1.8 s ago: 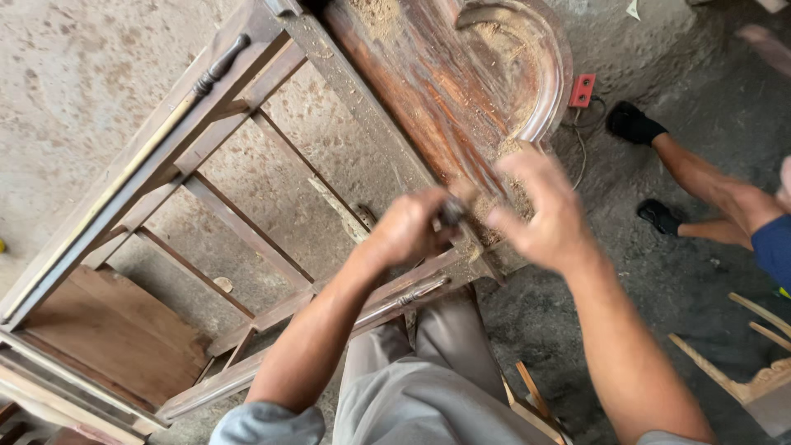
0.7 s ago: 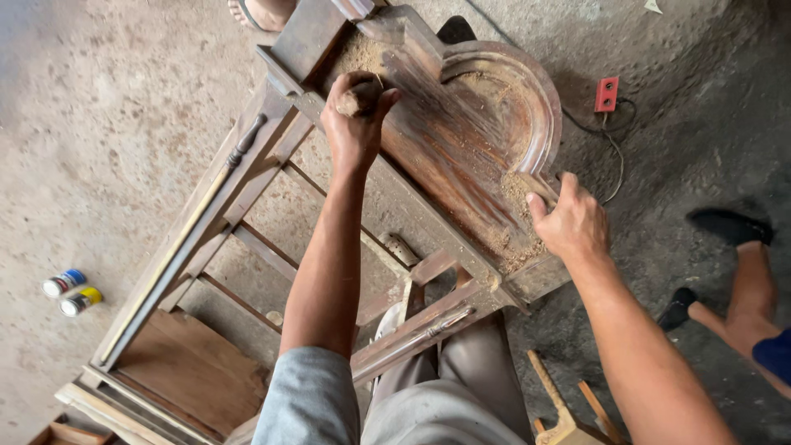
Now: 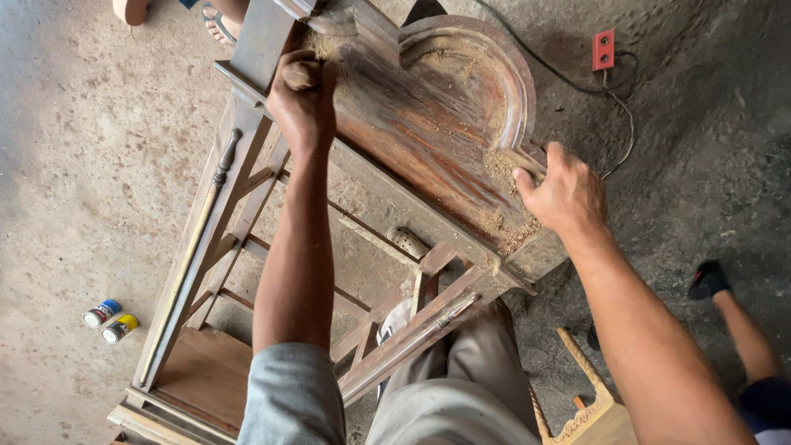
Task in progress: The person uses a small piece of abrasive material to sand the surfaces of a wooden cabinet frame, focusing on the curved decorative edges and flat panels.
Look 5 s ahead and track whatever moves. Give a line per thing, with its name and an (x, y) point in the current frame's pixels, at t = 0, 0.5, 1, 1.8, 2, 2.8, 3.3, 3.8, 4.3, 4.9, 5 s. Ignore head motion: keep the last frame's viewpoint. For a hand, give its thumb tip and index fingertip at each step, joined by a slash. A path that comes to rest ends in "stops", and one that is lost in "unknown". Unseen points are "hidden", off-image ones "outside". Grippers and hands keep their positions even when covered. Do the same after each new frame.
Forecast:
wooden-handled scraper: (303, 75) (468, 189) (425, 169) (339, 120) (378, 132) (435, 215) (484, 230) (315, 104) (305, 89) (307, 80) (315, 80)
left hand: (333, 59)/(312, 56) (450, 169)/(468, 156) (405, 147)/(402, 134) (337, 105)/(344, 100) (372, 117)/(371, 98) (415, 193)/(436, 171) (468, 210)/(475, 198) (321, 104)/(324, 82) (313, 94)/(311, 79) (313, 83)/(312, 66) (308, 71)/(309, 57)

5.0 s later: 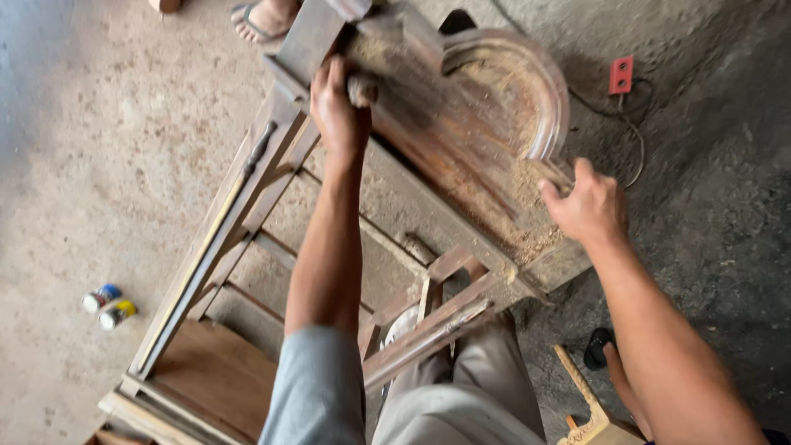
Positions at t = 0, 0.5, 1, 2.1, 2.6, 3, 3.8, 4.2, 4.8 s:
wooden-handled scraper: (360, 89) (346, 99) (355, 127) (377, 122) (533, 264) (435, 171) (486, 304) (480, 300) (493, 231)
left hand: (354, 80)/(357, 68) (362, 96)/(357, 82) (362, 114)/(365, 97) (372, 121)/(380, 106) (517, 235)/(534, 226) (417, 149)/(426, 139) (507, 301)/(493, 289) (496, 314)/(468, 302) (402, 331)/(381, 326)
right hand: (544, 182)/(574, 170) (542, 188)/(572, 178) (544, 192)/(575, 180) (542, 189)/(574, 176) (545, 183)/(572, 175) (543, 179)/(568, 181) (540, 178)/(566, 174) (515, 290)/(513, 243) (467, 245)/(463, 238)

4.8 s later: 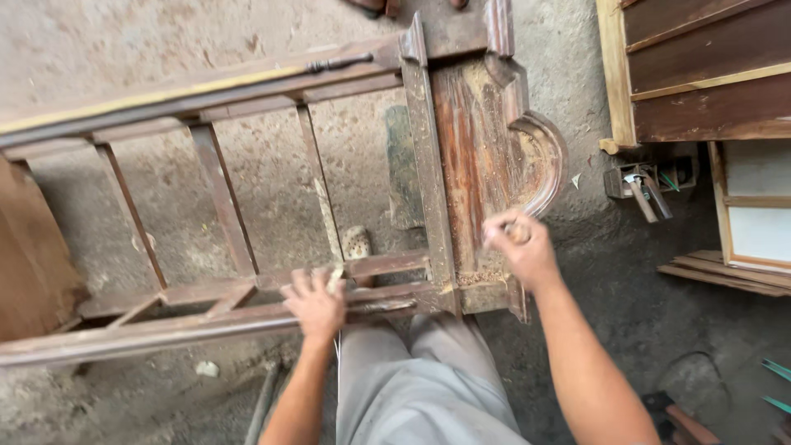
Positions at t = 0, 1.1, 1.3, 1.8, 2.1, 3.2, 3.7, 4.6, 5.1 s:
wooden-handled scraper: (515, 231) (478, 41) (483, 55) (489, 72) (501, 74) (499, 60) (492, 85) (487, 58) (486, 46)
left hand: (343, 281)/(321, 269) (351, 283)/(341, 287) stops
right hand: (490, 231)/(488, 225) (451, 45)/(460, 38) (464, 60)/(470, 55) (472, 81)/(476, 76) (482, 86)/(485, 82) (488, 77)/(488, 69) (478, 87)/(477, 83) (482, 83)/(478, 75) (480, 67)/(479, 56)

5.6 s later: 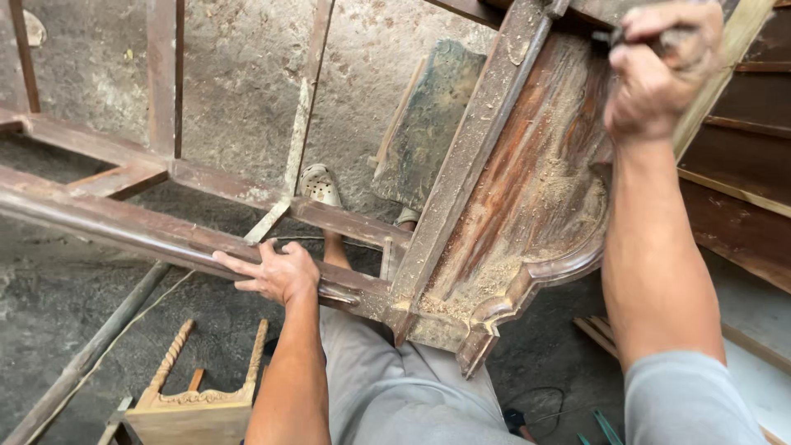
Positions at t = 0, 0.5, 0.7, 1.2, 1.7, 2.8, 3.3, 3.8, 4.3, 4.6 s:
wooden-handled scraper: (658, 42) (664, 84) (612, 162) (613, 160) (666, 93) (617, 136) (623, 128) (618, 165) (584, 183) (650, 63)
right hand: (629, 57)/(650, 40) (624, 100)/(638, 88) (597, 166)/(610, 156) (591, 156)/(600, 152) (642, 100)/(671, 80) (600, 134)/(614, 136) (601, 128)/(617, 131) (596, 157)/(614, 153) (578, 167)/(586, 165) (605, 92)/(619, 86)

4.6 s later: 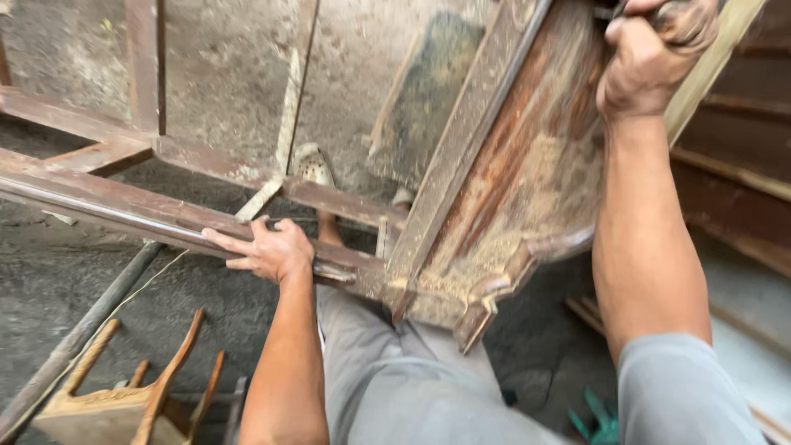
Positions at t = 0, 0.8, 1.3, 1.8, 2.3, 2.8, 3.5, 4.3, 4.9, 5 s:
wooden-handled scraper: (661, 16) (606, 150) (609, 128) (596, 160) (580, 198) outside (656, 40) (590, 113) (677, 6) (622, 59)
right hand: (611, 50)/(627, 42) (588, 142)/(605, 134) (593, 122)/(610, 113) (578, 153)/(594, 145) (550, 190)/(564, 182) outside (613, 27)/(637, 21) (581, 81)/(596, 84) (611, 19)/(627, 15) (580, 56)/(596, 59)

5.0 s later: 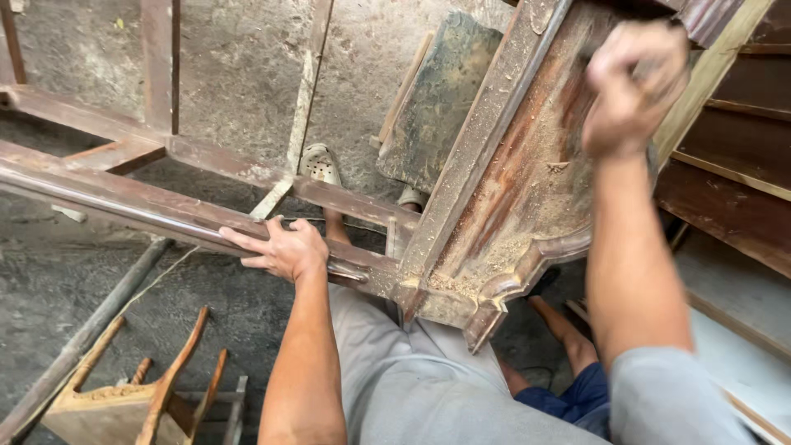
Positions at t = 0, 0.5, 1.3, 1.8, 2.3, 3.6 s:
wooden-handled scraper: (645, 72) (656, 31) (675, 27) (626, 98) (553, 260) (648, 302)
left hand: (295, 216)/(276, 208) (295, 217)/(280, 210) (299, 215)/(280, 207) (298, 217)/(281, 212) (300, 219)/(280, 213) (514, 263)/(533, 243)
right hand: (604, 66)/(620, 70) (624, 26)/(640, 36) (619, 25)/(647, 19) (576, 101)/(583, 106) (529, 260)/(545, 243) (612, 270)/(629, 263)

